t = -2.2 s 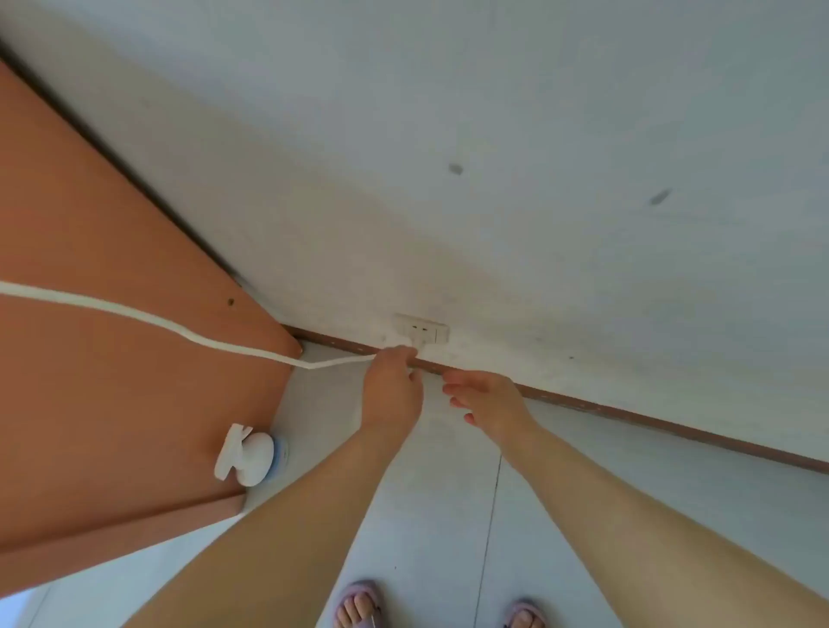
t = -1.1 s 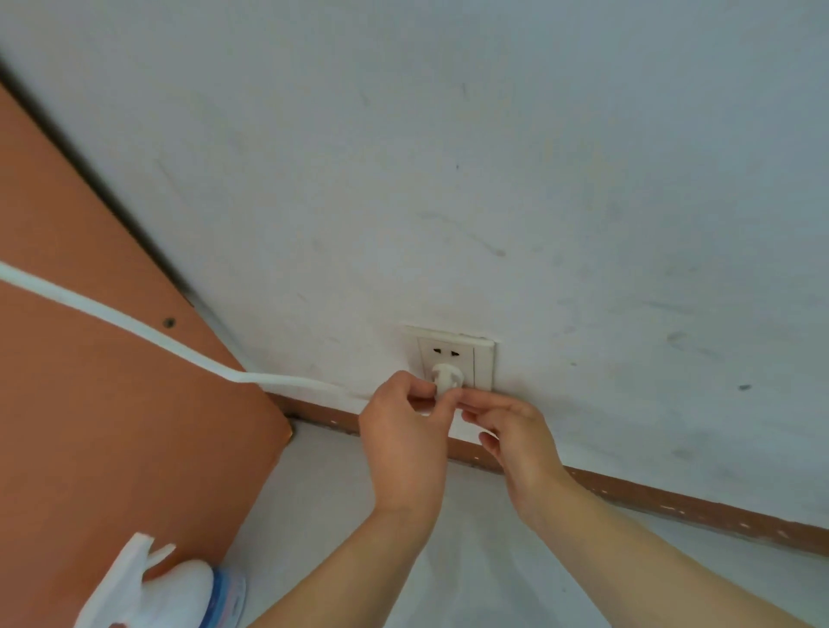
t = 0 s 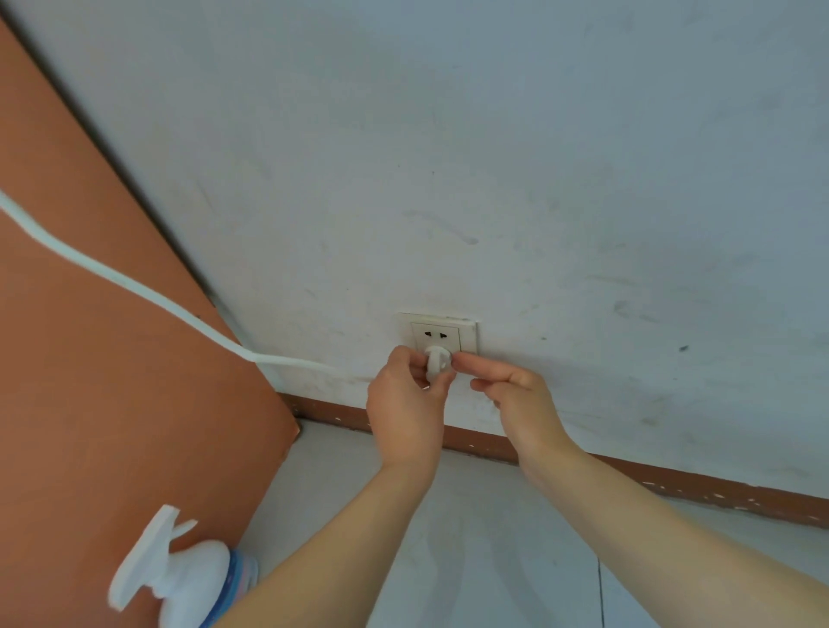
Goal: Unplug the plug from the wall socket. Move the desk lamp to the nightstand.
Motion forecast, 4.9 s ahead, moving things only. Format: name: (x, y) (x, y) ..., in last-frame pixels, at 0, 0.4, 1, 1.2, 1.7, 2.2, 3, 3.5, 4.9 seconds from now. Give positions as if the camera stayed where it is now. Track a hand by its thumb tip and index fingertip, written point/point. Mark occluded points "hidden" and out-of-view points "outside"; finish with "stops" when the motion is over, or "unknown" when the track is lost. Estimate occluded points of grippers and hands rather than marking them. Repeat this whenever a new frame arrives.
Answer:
white power plug with cord: (438, 359) (438, 359) (400, 398) (402, 390) (390, 383) (335, 284) hidden hidden hidden
left hand: (450, 362)/(434, 366) (440, 366)/(430, 375) (404, 404)/(393, 412) (407, 397)/(397, 402) (395, 394)/(384, 394) (359, 315)/(338, 323) unknown
right hand: (487, 386)/(452, 353) (489, 383)/(463, 351) (476, 390)/(460, 352) (485, 404)/(452, 376) (462, 413)/(427, 397) (450, 350)/(403, 324) unknown

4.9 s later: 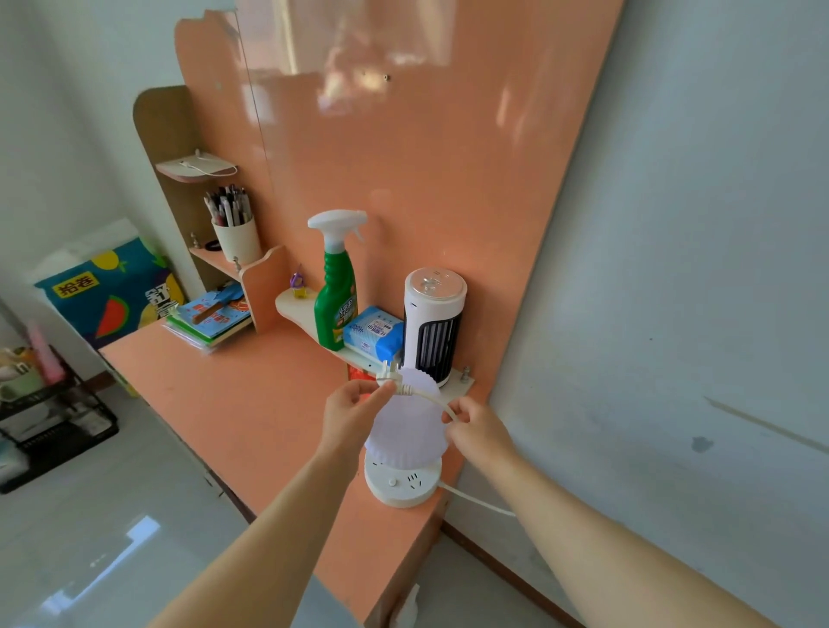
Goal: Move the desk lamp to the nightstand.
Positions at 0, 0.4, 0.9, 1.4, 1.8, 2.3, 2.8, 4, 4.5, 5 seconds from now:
white power plug with cord: (389, 377) (391, 379) (435, 372) (624, 416) outside hidden hidden hidden hidden hidden
white desk lamp with pleated shade: (405, 435) (405, 435) (425, 438) (573, 477) outside outside hidden hidden hidden hidden
left hand: (393, 379)/(391, 391) (368, 383)/(377, 391) (413, 393)/(413, 383) (595, 427)/(581, 412) outside outside unknown
right hand: (454, 431)/(443, 422) (443, 439)/(444, 429) (464, 442)/(469, 437) (644, 502)/(655, 506) outside unknown

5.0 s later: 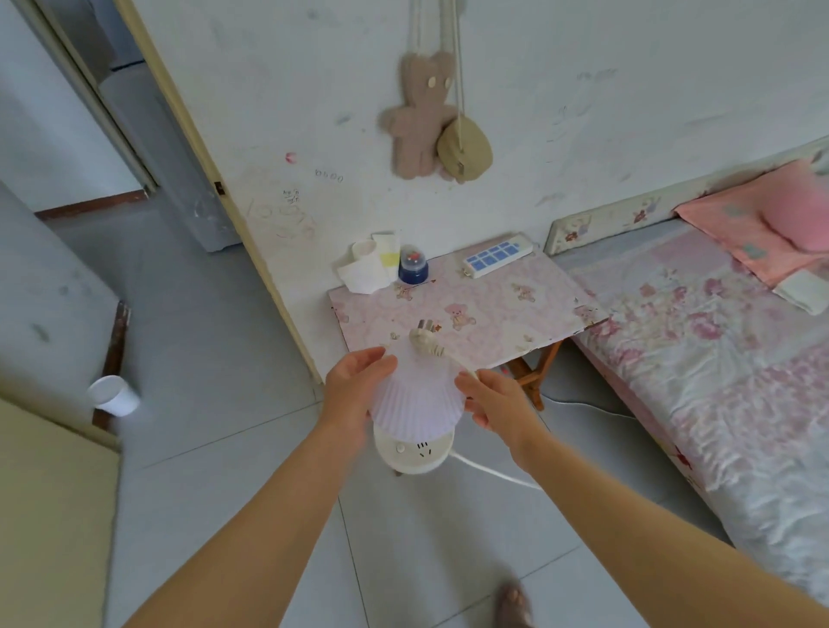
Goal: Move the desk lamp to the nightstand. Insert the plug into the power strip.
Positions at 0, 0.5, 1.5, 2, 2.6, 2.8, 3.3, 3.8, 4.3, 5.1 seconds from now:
white power plug with cord: (424, 341) (427, 247) (376, 228) (375, 236) (390, 232) (406, 223) (480, 217) (509, 228) (495, 225) (480, 249)
white desk lamp with pleated shade: (417, 403) (423, 305) (382, 275) stops
left hand: (393, 359)/(386, 349) (408, 262)/(400, 261) (363, 241)/(361, 237) (361, 249)/(359, 245) (359, 251)/(357, 244) (361, 238)/(364, 230) (462, 232)/(467, 231) (504, 229)/(506, 231) (497, 225)/(497, 226) (478, 246)/(477, 251)
right hand: (455, 378)/(457, 394) (454, 271)/(463, 279) (399, 247)/(398, 252) (396, 254)/(393, 251) (409, 247)/(408, 250) (428, 233)/(424, 239) (507, 230)/(498, 232) (533, 242)/(528, 243) (513, 240)/(506, 245) (520, 243)/(512, 241)

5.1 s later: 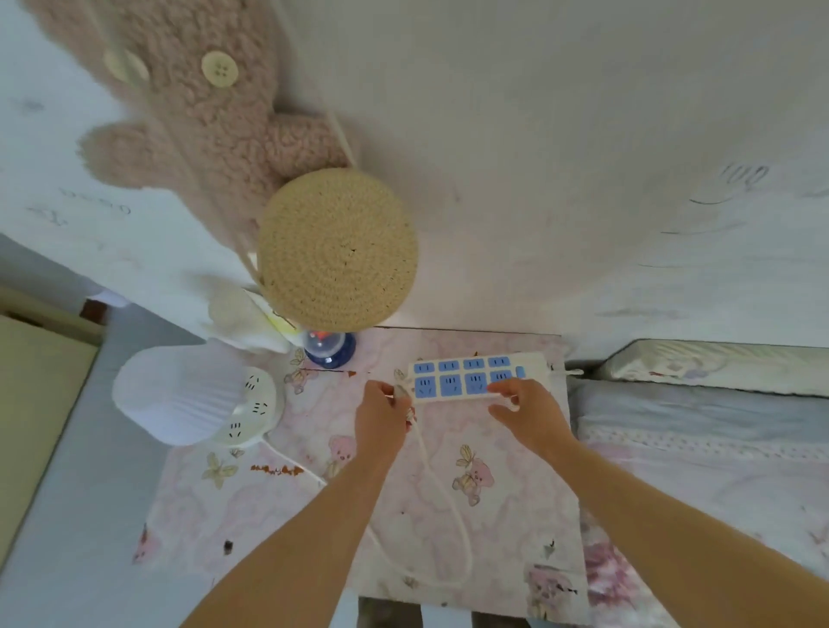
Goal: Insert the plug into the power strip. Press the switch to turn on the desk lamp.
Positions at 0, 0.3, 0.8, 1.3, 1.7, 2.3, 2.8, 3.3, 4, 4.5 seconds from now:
white power plug with cord: (403, 392) (452, 397) (494, 388) (497, 380) (502, 375) (503, 377) hidden hidden (497, 383) (497, 383)
left hand: (401, 386)/(397, 393) (455, 385)/(449, 400) (502, 382)/(490, 393) (501, 374)/(491, 385) (498, 370)/(493, 375) (500, 370)/(492, 372) (501, 372)/(497, 368) (502, 373)/(492, 372) (402, 433)/(416, 420) (270, 517)/(281, 491)
right hand: (492, 406)/(488, 388) (519, 396)/(513, 357) (532, 396)/(526, 350) (533, 397)/(525, 350) (535, 393)/(524, 350) (534, 393)/(523, 349) (533, 396)/(522, 350) (544, 393)/(523, 350) (499, 410)/(478, 405) (352, 474)/(343, 469)

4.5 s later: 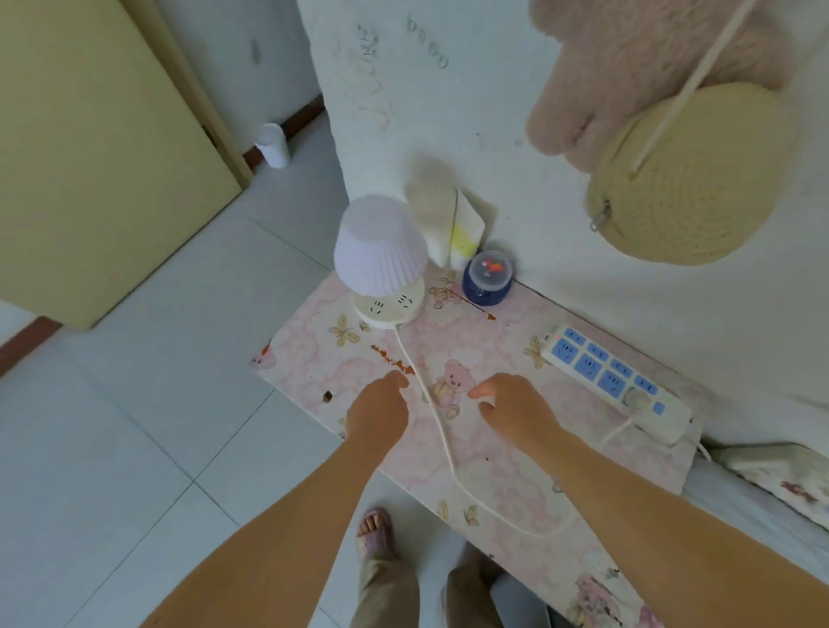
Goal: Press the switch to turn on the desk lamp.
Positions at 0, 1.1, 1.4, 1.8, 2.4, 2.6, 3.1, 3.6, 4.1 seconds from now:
left hand: (389, 393)/(403, 378) (347, 333)/(355, 288) (343, 338)/(352, 286) (345, 333)/(356, 286) (345, 346)/(355, 290) (348, 349)/(356, 289) (349, 348)/(355, 291) (345, 355)/(353, 305) (329, 391)/(341, 339)
right hand: (485, 398)/(470, 390) (387, 377)/(380, 363) (394, 381)/(382, 363) (397, 376)/(378, 359) (397, 374)/(378, 360) (393, 370)/(376, 359) (396, 372)/(377, 354) (398, 380)/(375, 355) (413, 402)/(397, 389)

